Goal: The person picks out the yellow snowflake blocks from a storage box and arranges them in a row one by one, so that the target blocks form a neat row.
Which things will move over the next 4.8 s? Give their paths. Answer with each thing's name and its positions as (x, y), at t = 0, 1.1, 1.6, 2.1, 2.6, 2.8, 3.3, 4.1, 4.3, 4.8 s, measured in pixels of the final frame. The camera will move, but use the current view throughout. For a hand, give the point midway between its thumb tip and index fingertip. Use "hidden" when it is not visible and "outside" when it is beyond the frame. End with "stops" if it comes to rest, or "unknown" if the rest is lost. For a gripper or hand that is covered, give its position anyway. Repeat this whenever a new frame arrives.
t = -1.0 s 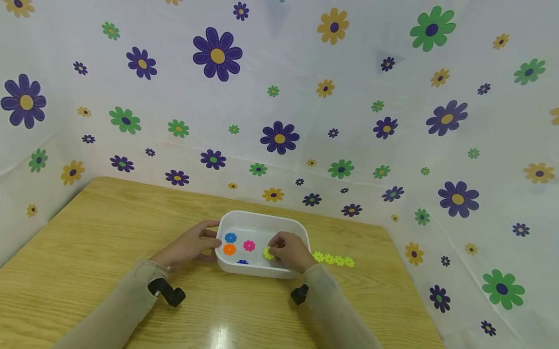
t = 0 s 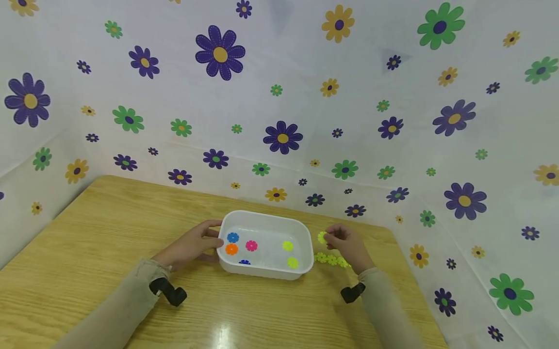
yellow snowflake block: (323, 238) (362, 263) stops
yellow snowflake block: (287, 245) (287, 245) (287, 245) (287, 245) (287, 245) (287, 245) (282, 246) (275, 250) stops
right hand: (325, 232) (362, 259) (358, 254) (316, 237) (284, 238) (281, 241) (277, 246) (274, 250) stops

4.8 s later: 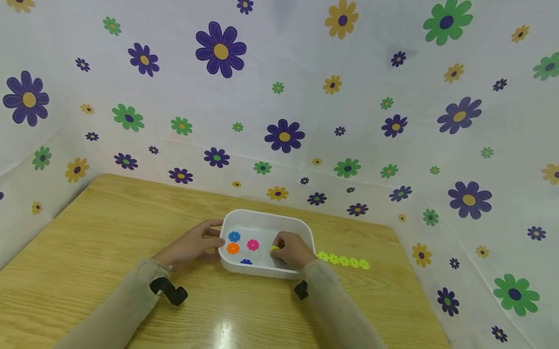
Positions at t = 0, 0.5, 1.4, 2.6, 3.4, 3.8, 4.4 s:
yellow snowflake block: (275, 249) (291, 230) (380, 267) (374, 266) stops
right hand: (274, 249) (293, 226) (382, 260) (375, 261) (311, 236) (290, 244) (279, 250)

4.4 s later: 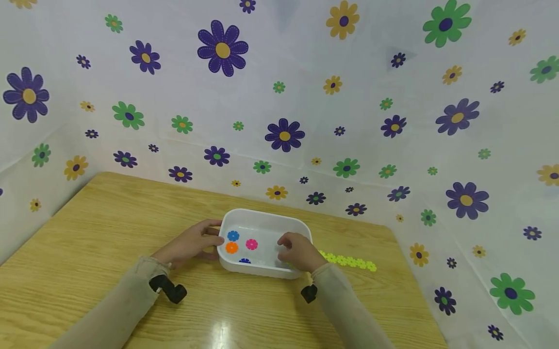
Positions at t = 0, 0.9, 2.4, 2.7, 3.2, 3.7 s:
yellow snowflake block: (288, 258) (280, 253) (325, 240) (361, 250) (386, 265) (382, 268)
right hand: (279, 249) (277, 250) (326, 234) (361, 244) (386, 259) (384, 262)

